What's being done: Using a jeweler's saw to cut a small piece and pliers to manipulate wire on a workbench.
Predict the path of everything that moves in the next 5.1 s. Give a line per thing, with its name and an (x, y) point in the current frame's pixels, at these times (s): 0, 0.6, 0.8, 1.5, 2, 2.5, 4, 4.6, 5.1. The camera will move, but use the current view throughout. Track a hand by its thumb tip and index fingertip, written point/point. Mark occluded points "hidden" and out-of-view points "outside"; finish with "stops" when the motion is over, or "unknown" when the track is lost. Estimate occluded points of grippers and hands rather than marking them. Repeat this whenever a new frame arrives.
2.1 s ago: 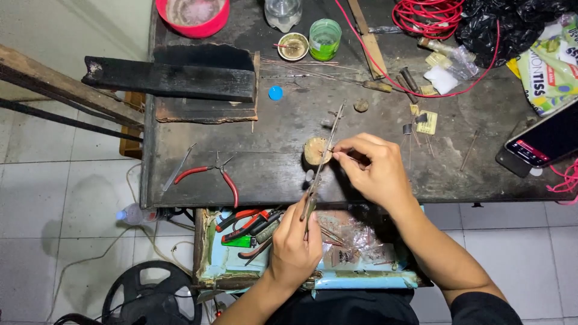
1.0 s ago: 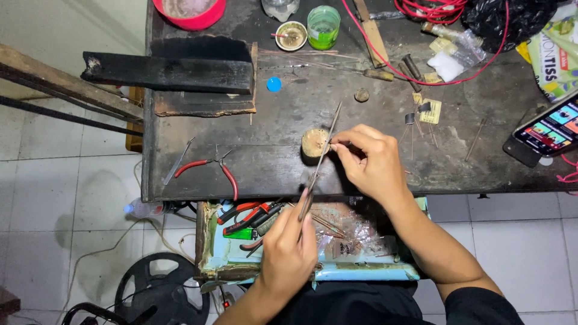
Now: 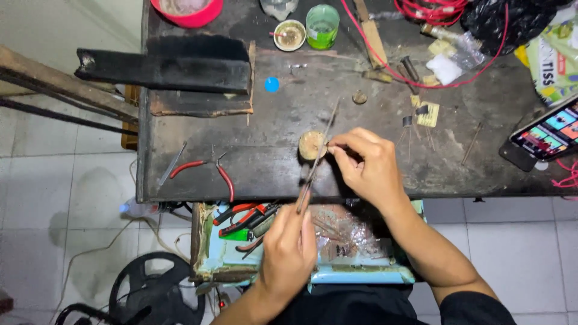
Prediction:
jeweler's saw: (316, 164) (319, 153) (316, 163) (317, 157) (313, 171) (318, 159) (319, 159) (317, 160) (312, 170)

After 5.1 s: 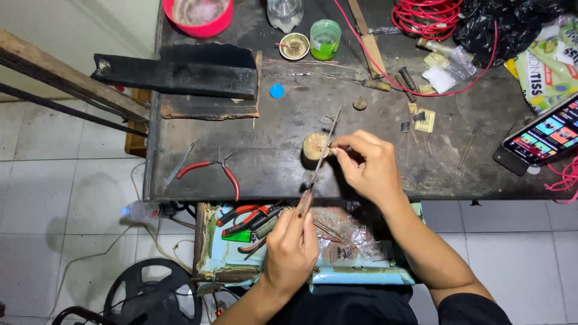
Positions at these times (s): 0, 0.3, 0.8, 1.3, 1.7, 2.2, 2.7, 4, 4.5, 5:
jeweler's saw: (317, 169) (316, 175) (314, 178) (317, 176) (318, 180) (249, 166) (240, 166) (250, 174) stops
small copper wire piece: (329, 147) (330, 147) (335, 146) (327, 153) (328, 150) (348, 152) (351, 151) (366, 162) (361, 163) (361, 164)
left hand: (310, 218)/(309, 194) (309, 225)/(309, 204) (308, 226)/(309, 206) (310, 226)/(308, 205) (311, 227)/(308, 204) (268, 210)/(261, 190) (255, 205)/(246, 188) unknown
right hand: (336, 147)/(334, 147) (337, 147)/(334, 147) (341, 147)/(341, 146) (331, 156)/(330, 156) (331, 154)/(334, 156) (352, 157)/(356, 158) (355, 155)/(360, 157) (368, 166)/(367, 162) (367, 168)/(365, 166) (368, 168)/(366, 168)

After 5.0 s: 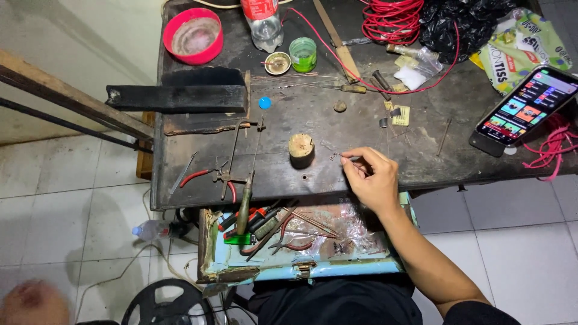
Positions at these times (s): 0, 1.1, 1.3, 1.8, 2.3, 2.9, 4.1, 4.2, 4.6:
jeweler's saw: (243, 178) (276, 167) (305, 158) (302, 165) (304, 157) (302, 150) (302, 151) (304, 149) (293, 161)
small copper wire piece: (340, 155) (308, 134) (307, 130) (311, 135) (312, 134) stops
right hand: (346, 159)/(344, 158) (314, 135)/(313, 135) (322, 137)/(313, 136) (317, 134)/(314, 133) stops

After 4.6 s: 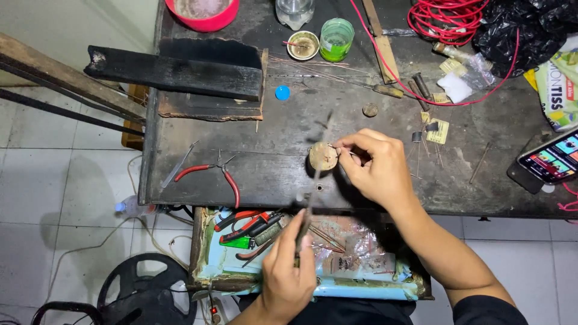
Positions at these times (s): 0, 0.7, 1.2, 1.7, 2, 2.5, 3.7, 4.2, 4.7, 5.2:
jeweler's saw: (315, 182) (291, 182) (291, 182) (290, 183) (290, 183) (298, 192) (334, 179) (325, 188) (324, 187) (331, 168)
small copper wire piece: (335, 147) (338, 148) (340, 143) (342, 139) (341, 136) (348, 154) (345, 160) (341, 161) stops
left hand: (308, 241)/(303, 215) (291, 238)/(289, 216) (291, 237)/(285, 213) (290, 237)/(282, 212) (289, 237)/(281, 212) (297, 242)/(289, 218) (311, 229)/(315, 202) (311, 237)/(312, 210) (311, 238)/(310, 212) (317, 222)/(317, 196)
right hand: (344, 148)/(337, 149) (347, 148)/(340, 146) (337, 146)/(336, 142) (335, 142)/(335, 134) (335, 143)/(336, 132) (359, 152)/(352, 148) (348, 161)/(348, 161) (345, 160)/(343, 160) stops

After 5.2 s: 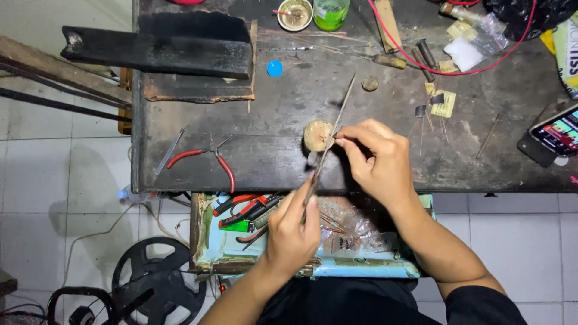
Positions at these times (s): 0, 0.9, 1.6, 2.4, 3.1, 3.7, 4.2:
jeweler's saw: (326, 148) (324, 153) (328, 147) (323, 152) (325, 152) (328, 141) (317, 174)
left hand: (313, 205)/(312, 179) (310, 208)/(312, 184) (311, 206)/(311, 178) (310, 209)/(310, 181) (310, 208)/(309, 179) (311, 200)/(311, 172) (305, 221)/(304, 191)

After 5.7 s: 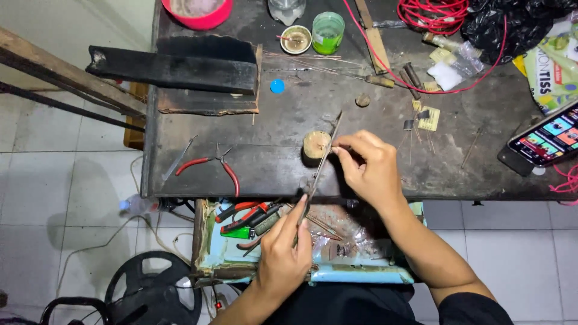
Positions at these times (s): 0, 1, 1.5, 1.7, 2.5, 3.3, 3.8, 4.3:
jeweler's saw: (318, 177) (258, 162) (248, 167) (249, 166) (275, 177) (320, 176) stops
small copper wire piece: (331, 146) (335, 135) (320, 138) (361, 127) (354, 148) (328, 133) stops
left hand: (304, 222)/(303, 195) (270, 211)/(266, 191) (258, 205)/(255, 186) (260, 205)/(257, 186) (280, 222)/(277, 202) (301, 232)/(302, 204) (302, 228)/(302, 198) (303, 228)/(306, 197)
right hand: (337, 145)/(334, 146) (342, 138)/(338, 136) (329, 140)/(327, 134) (356, 134)/(354, 126) (360, 147)/(356, 147) (336, 134)/(335, 137) stops

